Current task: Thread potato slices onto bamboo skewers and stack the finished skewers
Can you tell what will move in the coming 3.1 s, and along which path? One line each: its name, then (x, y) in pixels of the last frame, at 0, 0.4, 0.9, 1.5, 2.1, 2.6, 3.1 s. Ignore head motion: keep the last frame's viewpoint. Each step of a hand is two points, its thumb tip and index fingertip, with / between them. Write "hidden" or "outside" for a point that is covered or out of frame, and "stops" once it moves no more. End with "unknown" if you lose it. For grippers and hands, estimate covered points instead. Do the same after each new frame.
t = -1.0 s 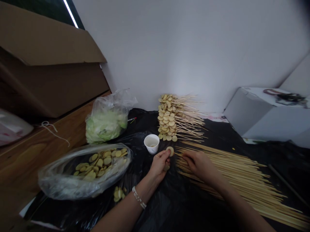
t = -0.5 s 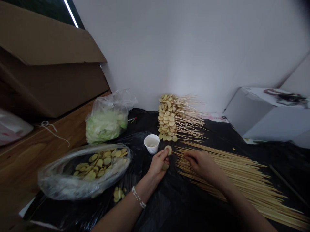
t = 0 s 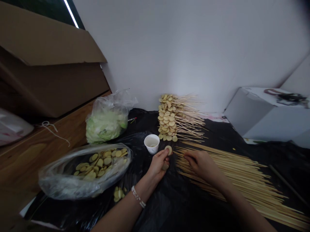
large round potato slice: (168, 150) (169, 151) (168, 151) (170, 152) (174, 154) (178, 148) (178, 148)
left hand: (170, 150)/(170, 151) (171, 150)/(171, 153) (171, 150)/(171, 154) (172, 151)/(172, 155) (176, 153)/(175, 158) (166, 148)/(169, 150) (162, 150)/(166, 150)
right hand: (187, 156)/(185, 162) (186, 157)/(187, 165) (187, 161)/(182, 163) (182, 159)/(180, 162) (181, 158)/(179, 163) (183, 152)/(181, 157) (185, 154)/(182, 154)

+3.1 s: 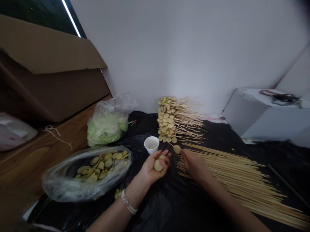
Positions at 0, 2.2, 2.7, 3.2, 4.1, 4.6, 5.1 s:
clear plastic bag of potato slices: (90, 173) hidden (162, 186) (170, 190) (164, 188) stops
white paper cup: (152, 145) (152, 145) (152, 145) (152, 145) (151, 144) (152, 144) (114, 156)
bamboo skewer: (185, 153) (185, 153) (187, 151) stops
large round potato slice: (177, 149) (179, 148) (181, 146) stops
right hand: (184, 155)/(181, 156) (186, 153)/(185, 156) (187, 151)/(186, 154) (188, 150)/(187, 152) (189, 149)/(186, 151) (188, 150)/(186, 155) (188, 150)/(186, 154)

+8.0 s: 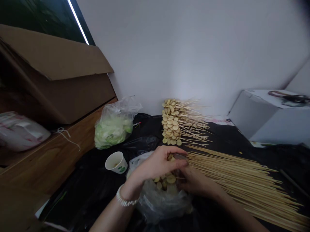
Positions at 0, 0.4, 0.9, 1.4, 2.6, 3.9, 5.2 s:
bamboo skewer: (184, 176) (184, 173) (182, 159) (181, 160) (185, 159) (185, 163) (185, 160)
large round potato slice: (171, 176) (171, 174) (174, 154) (173, 155) (177, 155) (177, 158) (176, 155)
pale potato slice: hidden hidden (159, 148) (164, 153) (166, 154) (164, 153) (162, 146)
left hand: (180, 161)/(181, 154) (165, 145)/(165, 148) (156, 149)/(162, 142) (162, 148)/(166, 145) (165, 152)/(165, 148) (166, 150)/(169, 156) (162, 147)/(162, 146)

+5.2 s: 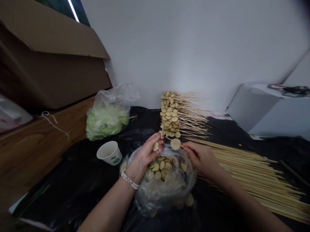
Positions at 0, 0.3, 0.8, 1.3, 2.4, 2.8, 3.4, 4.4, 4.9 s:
pale potato slice: (161, 135) (162, 135) (163, 136) (163, 136) (165, 138) (165, 139) (166, 140) (171, 138) (170, 139)
small potato slice: (156, 147) (156, 148) (157, 148) (157, 148) hidden hidden hidden (160, 148) (163, 139)
left hand: (161, 136)/(160, 136) (163, 138)/(162, 137) (163, 138)/(162, 137) (164, 138)/(163, 138) (167, 139)/(165, 143) (167, 140)/(166, 143) (169, 141)/(168, 144) (165, 138)/(166, 137) (162, 142)/(163, 131)
right hand: (185, 150)/(180, 151) (185, 150)/(180, 151) (185, 150)/(180, 151) (185, 150)/(181, 151) (185, 152)/(182, 156) (183, 152)/(181, 156) (183, 153)/(181, 158) (184, 149)/(181, 152) (184, 150)/(180, 151)

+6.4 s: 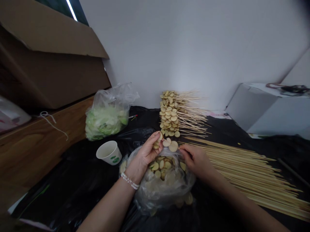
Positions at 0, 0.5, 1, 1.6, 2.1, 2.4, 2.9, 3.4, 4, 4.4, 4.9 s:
bamboo skewer: (182, 150) (182, 151) (183, 151) (182, 152) (182, 152) (182, 152) (182, 152) (185, 142) (214, 124) (227, 121) (181, 111)
large round potato slice: (173, 146) (173, 147) (174, 147) (174, 148) (173, 148) (173, 149) (173, 147) (171, 140) (206, 117) (219, 115) hidden
pale potato slice: (167, 142) (167, 143) (168, 142) (168, 143) (167, 144) (167, 143) (168, 143) (165, 136) (199, 109) (210, 107) hidden
small potato slice: (159, 136) (159, 136) (161, 137) (162, 138) (162, 139) (163, 139) (163, 138) (160, 136) (194, 104) (205, 103) hidden
right hand: (181, 151)/(178, 153) (181, 152)/(177, 152) (182, 151)/(179, 154) (182, 152)/(179, 157) (181, 152)/(179, 158) (181, 152)/(179, 157) (180, 152)/(179, 158) (190, 144)/(187, 146) (218, 128)/(218, 128) (229, 124)/(229, 125) (184, 111)/(182, 111)

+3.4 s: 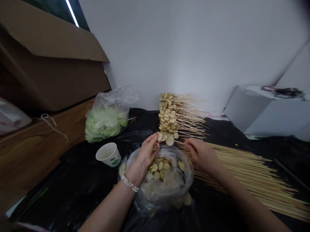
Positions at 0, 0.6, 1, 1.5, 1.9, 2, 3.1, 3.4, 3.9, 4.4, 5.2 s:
bamboo skewer: (183, 143) (212, 125) (224, 121) (180, 112) (181, 116) hidden hidden hidden hidden hidden hidden
large round potato slice: (170, 140) (204, 118) (216, 116) hidden hidden hidden hidden hidden hidden hidden hidden
pale potato slice: (164, 137) (197, 110) (208, 108) hidden hidden hidden hidden hidden hidden hidden hidden
small potato slice: (159, 137) (192, 106) (203, 104) hidden hidden hidden hidden hidden hidden hidden hidden
left hand: (159, 135)/(158, 135) (162, 139)/(161, 136) (162, 140)/(161, 137) (162, 138)/(162, 137) (159, 138)/(159, 133) (158, 137)/(159, 132) (160, 139)/(163, 132) (160, 143)/(163, 132) stops
right hand: (188, 145)/(186, 147) (216, 128)/(216, 128) (226, 125)/(226, 125) (183, 112)/(181, 112) (194, 123)/(191, 122) (196, 126)/(193, 126) (209, 144)/(204, 146) (208, 143)/(203, 145) (207, 142)/(202, 143) (205, 144)/(203, 146) (216, 147)/(210, 146)

